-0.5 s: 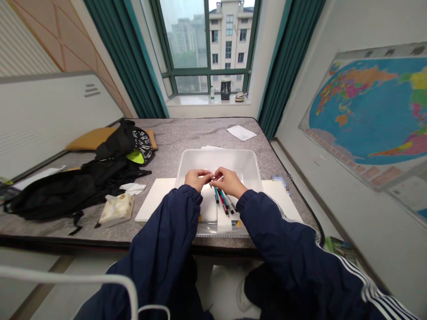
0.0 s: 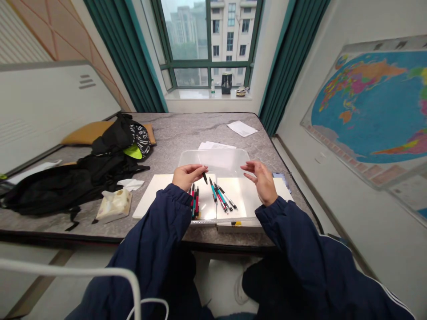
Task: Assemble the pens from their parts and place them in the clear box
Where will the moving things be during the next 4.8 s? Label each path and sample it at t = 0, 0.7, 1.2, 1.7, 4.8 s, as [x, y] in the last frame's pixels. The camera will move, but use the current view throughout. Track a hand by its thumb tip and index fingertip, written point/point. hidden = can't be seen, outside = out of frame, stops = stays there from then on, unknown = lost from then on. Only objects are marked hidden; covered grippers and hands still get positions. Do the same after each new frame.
pen with black grip and white refill: [204, 177] [192, 177] [185, 171] [184, 171] [203, 168]
left hand: [206, 168]/[203, 167] [190, 170]/[188, 170] [182, 167]/[182, 167] [181, 167]/[180, 167] [204, 160]/[203, 160]
right hand: [257, 164]/[246, 164] [244, 202]/[238, 206] [244, 203]/[239, 206] [245, 204]/[241, 208] [193, 184]/[193, 188]

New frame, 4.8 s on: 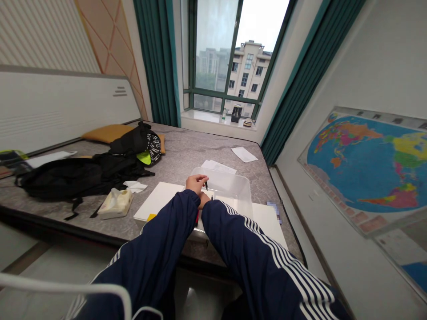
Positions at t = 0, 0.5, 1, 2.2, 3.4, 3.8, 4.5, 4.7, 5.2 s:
pen with black grip and white refill: [206, 184] [206, 186] [208, 192] [207, 194] [209, 192] [210, 189] stops
left hand: [208, 177]/[207, 176] [210, 180]/[209, 180] [213, 189]/[213, 187] [212, 191]/[212, 189] [213, 187]/[213, 186] [215, 183]/[215, 183] stops
right hand: [195, 197]/[195, 200] [213, 199]/[209, 199] [216, 186]/[218, 183] [215, 189]/[214, 188] [215, 185]/[217, 185] [212, 188]/[215, 182] [212, 187]/[214, 180] stops

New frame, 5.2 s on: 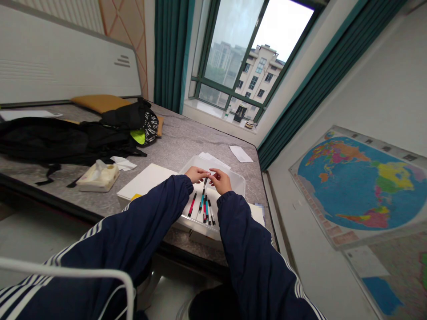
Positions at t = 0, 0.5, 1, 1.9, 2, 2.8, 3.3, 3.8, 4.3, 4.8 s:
pen with black grip and white refill: [206, 180] [207, 179] [206, 179] [206, 178] [204, 178] [205, 179] [205, 180] [201, 188] [200, 187] [197, 170]
left hand: [213, 175]/[210, 175] [213, 173]/[211, 174] [213, 174]/[211, 174] [212, 171]/[210, 172] [212, 171]/[210, 172] [212, 173]/[210, 174] [212, 175]/[210, 175] [208, 186]/[210, 185] [206, 182]/[207, 181] [202, 166]/[201, 163]
right hand: [209, 176]/[209, 170] [210, 173]/[211, 170] [210, 173]/[211, 174] [209, 175]/[212, 171] [209, 175]/[212, 171] [209, 176]/[212, 168] [210, 175]/[210, 170] [215, 171]/[218, 168] [216, 173]/[218, 172] [210, 181]/[211, 180]

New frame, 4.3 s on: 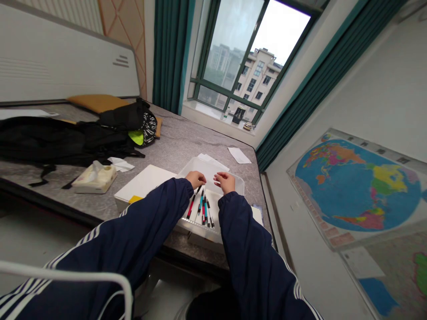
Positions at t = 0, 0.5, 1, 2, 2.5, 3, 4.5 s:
pen with black grip and white refill: [199, 188] [196, 172] [197, 180] [197, 185] [201, 180] [207, 174] [208, 173]
left hand: [204, 183]/[206, 183] [201, 167]/[200, 164] [201, 181]/[197, 183] [196, 191]/[197, 188] [202, 184]/[200, 184] [213, 172]/[206, 173] [215, 169]/[209, 169]
right hand: [215, 175]/[217, 174] [209, 182]/[210, 181] [212, 181]/[209, 179] [211, 181]/[210, 180] [213, 180]/[212, 179] [210, 174]/[213, 175] [211, 173]/[212, 173]

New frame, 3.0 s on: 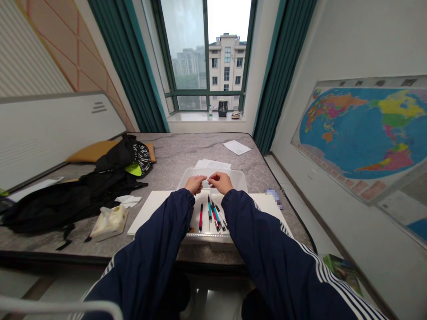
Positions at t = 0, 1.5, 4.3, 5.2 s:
left hand: [208, 177]/[202, 180] [208, 174]/[204, 175] [201, 175]/[206, 189] [205, 178]/[209, 188]

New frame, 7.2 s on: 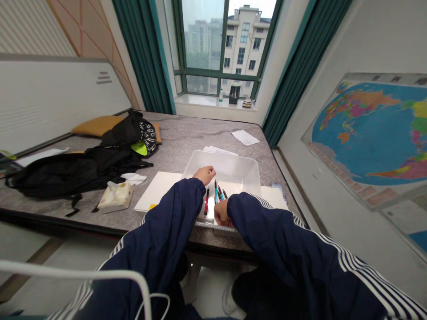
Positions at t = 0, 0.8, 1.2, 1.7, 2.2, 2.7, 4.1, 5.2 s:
pen with black grip and white refill: hidden hidden hidden [198, 167] [200, 170] [196, 169] [211, 181] [214, 184]
left hand: [214, 172]/[214, 175] [212, 172]/[212, 176] [212, 173]/[212, 177] [202, 158]/[201, 160] [201, 158]/[201, 161] [198, 162]/[198, 166] [212, 182]/[211, 187] [210, 193]/[219, 181]
right hand: [214, 219]/[210, 211] [224, 224]/[218, 221] unknown

